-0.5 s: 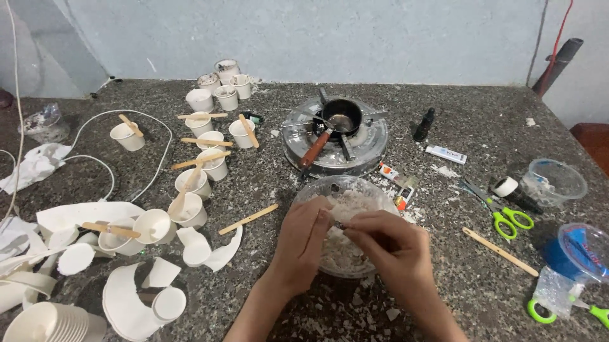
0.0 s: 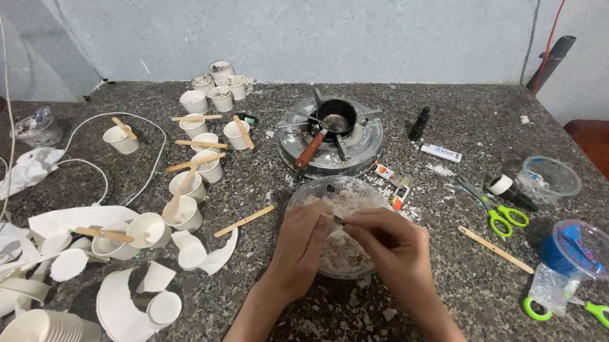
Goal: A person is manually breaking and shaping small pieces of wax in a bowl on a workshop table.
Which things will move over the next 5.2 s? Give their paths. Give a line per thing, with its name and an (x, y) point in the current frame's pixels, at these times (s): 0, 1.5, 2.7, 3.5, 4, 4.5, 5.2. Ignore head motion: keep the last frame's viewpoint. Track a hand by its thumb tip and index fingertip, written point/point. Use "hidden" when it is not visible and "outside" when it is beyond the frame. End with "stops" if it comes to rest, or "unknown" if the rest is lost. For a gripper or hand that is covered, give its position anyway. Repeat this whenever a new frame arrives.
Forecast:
small metal blade: (339, 220) (340, 210) (344, 211) (346, 208) (332, 224) (355, 201) (332, 221)
small white wax piece: (330, 217) (330, 203) (325, 206) (330, 212) (324, 212) (334, 215) (322, 213)
left hand: (324, 215)/(329, 239) (332, 214)/(329, 194) (318, 205)/(325, 230) (322, 215)/(330, 231) (311, 215)/(320, 194) (325, 219)/(338, 230) (313, 217)/(323, 196)
right hand: (347, 231)/(347, 220) (355, 229)/(348, 212) (355, 227)/(348, 217) (359, 226)/(352, 215) (343, 235)/(338, 223) (366, 219)/(357, 208) (343, 232)/(338, 221)

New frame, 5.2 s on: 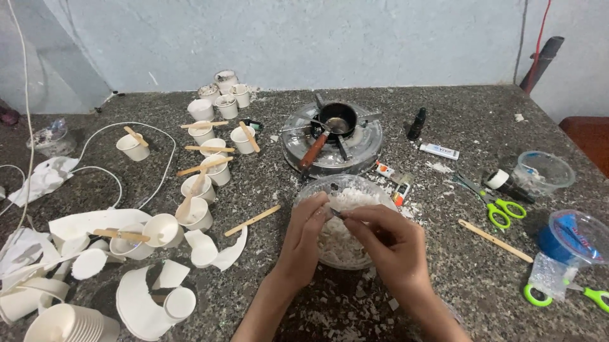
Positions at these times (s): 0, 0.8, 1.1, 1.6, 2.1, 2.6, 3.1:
small metal blade: (337, 214) (355, 194) (336, 215) (335, 217) (334, 221) (337, 219) (347, 203)
left hand: (319, 212)/(327, 193) (328, 216)/(343, 221) (314, 208)/(323, 191) (316, 210)/(329, 198) (314, 207)/(328, 201) (315, 210)/(328, 201) (320, 212)/(336, 213)
right hand: (348, 223)/(343, 214) (368, 211)/(361, 202) (347, 223)/(341, 216) (348, 226)/(343, 215) (347, 229)/(342, 219) (350, 227)/(345, 218) (359, 216)/(354, 206)

